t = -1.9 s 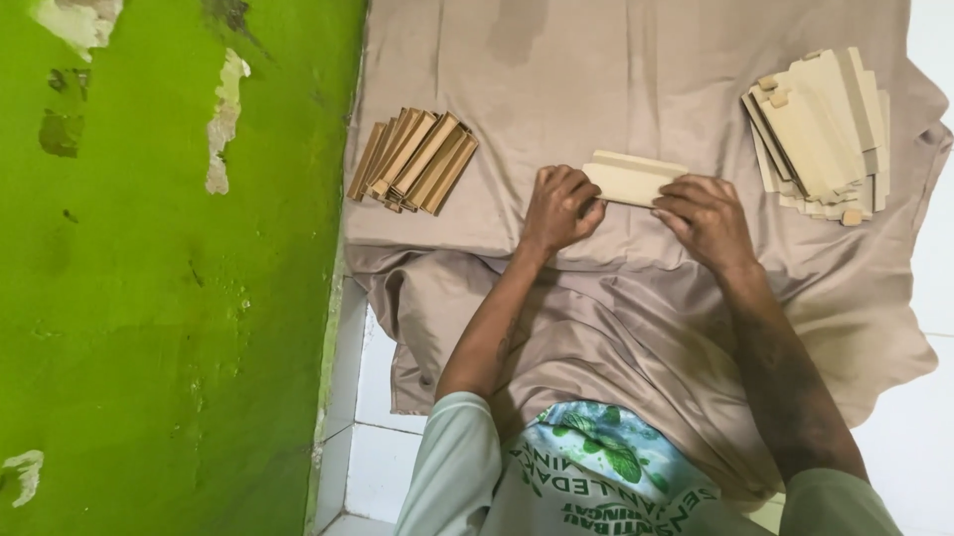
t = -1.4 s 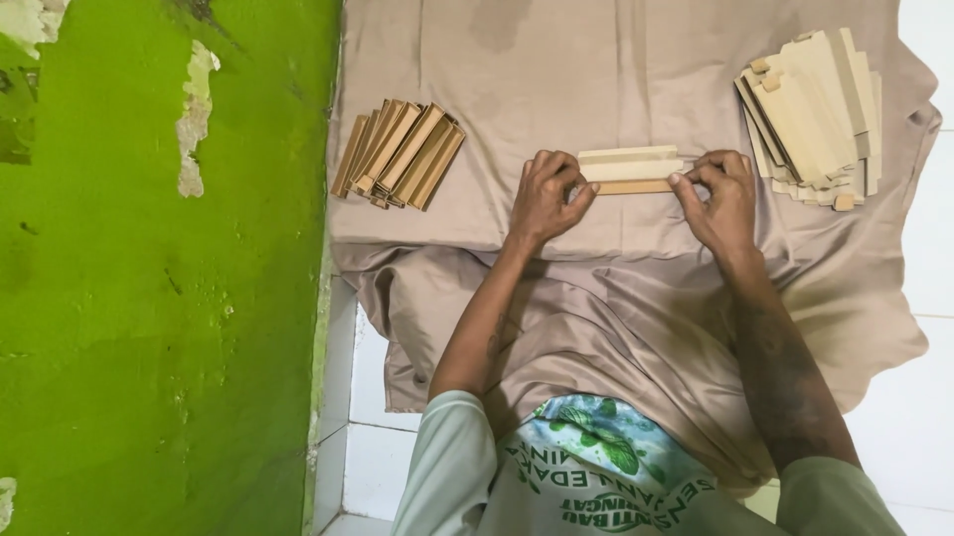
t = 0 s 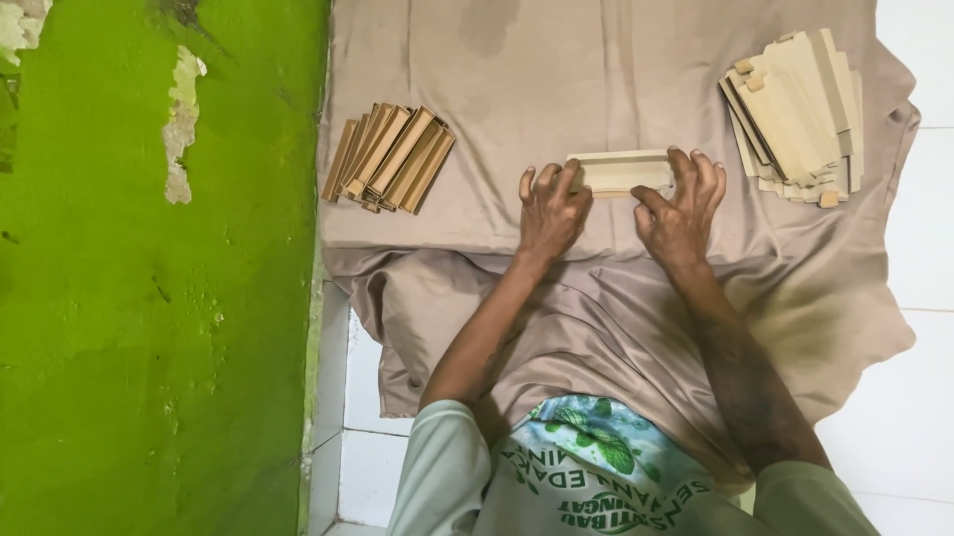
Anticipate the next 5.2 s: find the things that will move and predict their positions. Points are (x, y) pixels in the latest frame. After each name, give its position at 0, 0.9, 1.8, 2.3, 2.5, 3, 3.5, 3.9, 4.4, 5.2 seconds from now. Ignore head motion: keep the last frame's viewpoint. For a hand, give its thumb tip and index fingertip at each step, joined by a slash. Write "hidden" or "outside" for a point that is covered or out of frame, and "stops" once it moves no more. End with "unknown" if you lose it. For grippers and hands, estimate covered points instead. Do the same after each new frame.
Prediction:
tan cardboard box blank: (623, 173) (612, 171) (626, 189) (609, 186) (607, 181) (608, 185) (607, 185) (606, 188) (608, 184) (606, 197)
left hand: (588, 190)/(583, 197) (591, 215)/(560, 185) (609, 204)/(600, 187) (574, 198)/(558, 203) (582, 199)/(559, 185) (561, 190)/(553, 189) (573, 204)/(577, 200) (595, 225)/(599, 207) (573, 209)/(567, 195) (579, 207)/(564, 207)
right hand: (643, 196)/(638, 196) (663, 200)/(655, 192) (650, 199)/(648, 190) (647, 194)/(664, 185) (634, 195)/(671, 170) (660, 190)/(674, 180) (640, 198)/(641, 191) (604, 216)/(605, 198) (639, 206)/(652, 181) (638, 206)/(647, 203)

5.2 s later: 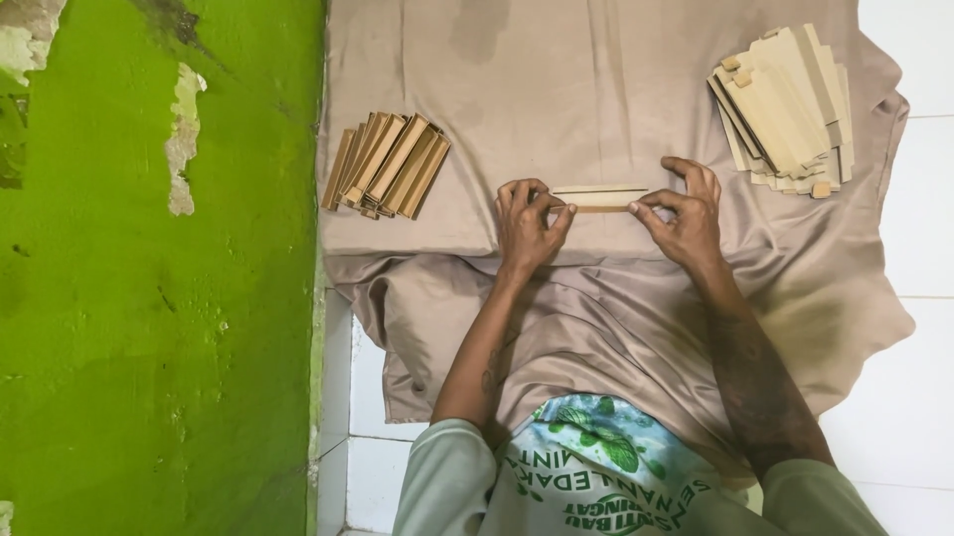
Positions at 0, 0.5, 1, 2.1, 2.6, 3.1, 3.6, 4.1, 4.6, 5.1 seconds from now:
tan cardboard box blank: (599, 198) (600, 191) (595, 194) (604, 202) (602, 198) (597, 196) (600, 205) (601, 204) (605, 200) (618, 195)
left hand: (573, 209)/(559, 210) (585, 205)/(551, 190) (574, 211)/(556, 184) (568, 210)/(567, 205) (570, 207)/(559, 183) (578, 198)/(569, 193) (572, 207)/(571, 200) (570, 212)/(571, 211) (587, 226)/(583, 200) (599, 210)/(602, 203)
right hand: (631, 206)/(640, 202) (599, 202)/(652, 180) (641, 196)/(641, 179) (623, 215)/(624, 206) (623, 202)/(649, 180) (612, 204)/(622, 181) (621, 203)/(634, 200) (639, 200)/(629, 197) (634, 218)/(625, 199) (650, 208)/(665, 206)

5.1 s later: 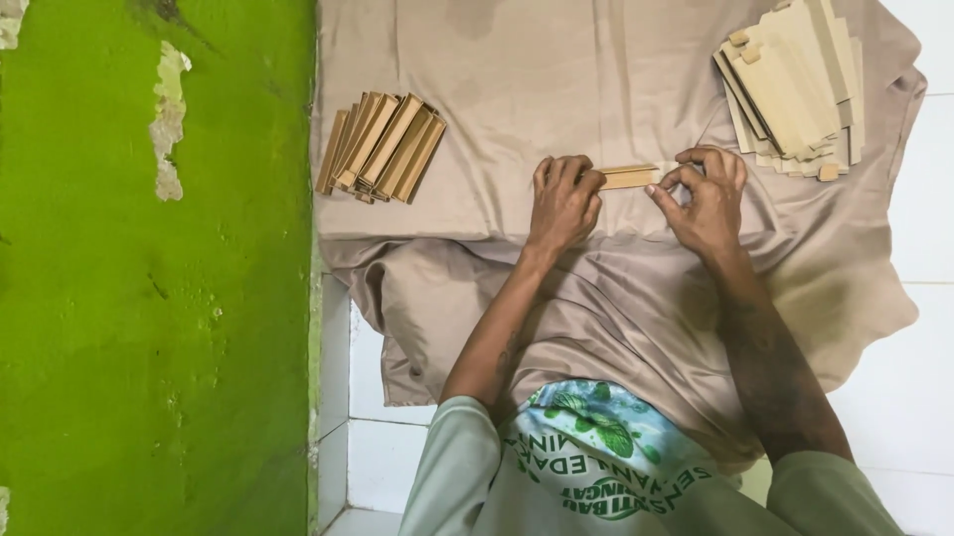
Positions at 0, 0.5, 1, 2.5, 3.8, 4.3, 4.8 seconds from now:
tan cardboard box blank: (617, 177) (619, 169) (612, 169) (611, 176) (607, 158) (607, 168) (608, 172)
left hand: (597, 193)/(601, 185) (606, 178)/(610, 171) (620, 176)/(616, 174) (628, 189)/(625, 174) (608, 171)/(600, 163) (591, 180)/(604, 156) (615, 178)/(606, 166)
right hand: (649, 191)/(665, 189) (653, 184)/(659, 172) (654, 182)/(662, 171) (656, 177)/(672, 146) (639, 177)/(638, 166) (656, 177)/(651, 157) (648, 175)/(649, 169)

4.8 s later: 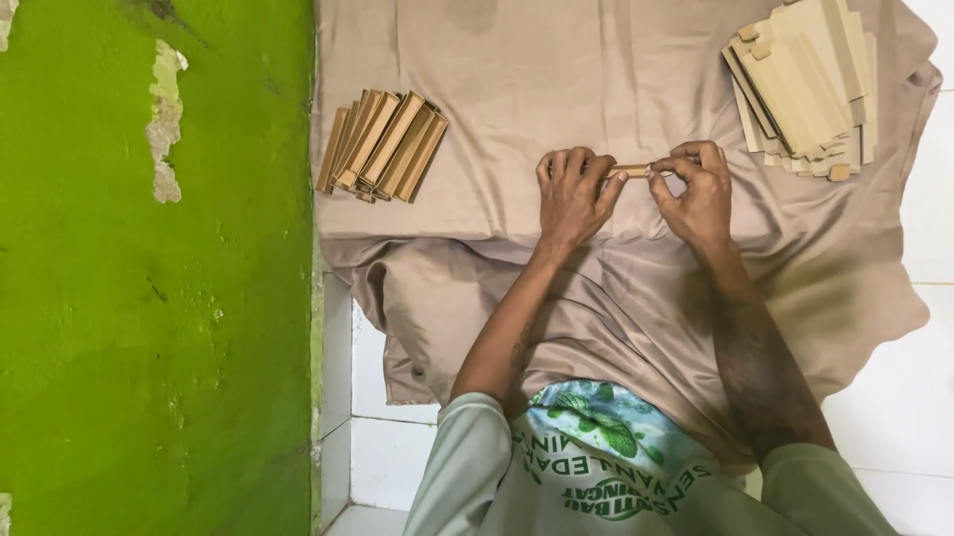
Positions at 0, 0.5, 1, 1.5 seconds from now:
right hand: (655, 174)/(656, 168) (651, 175)/(652, 170) (655, 177)/(650, 145) (632, 172)/(651, 150)

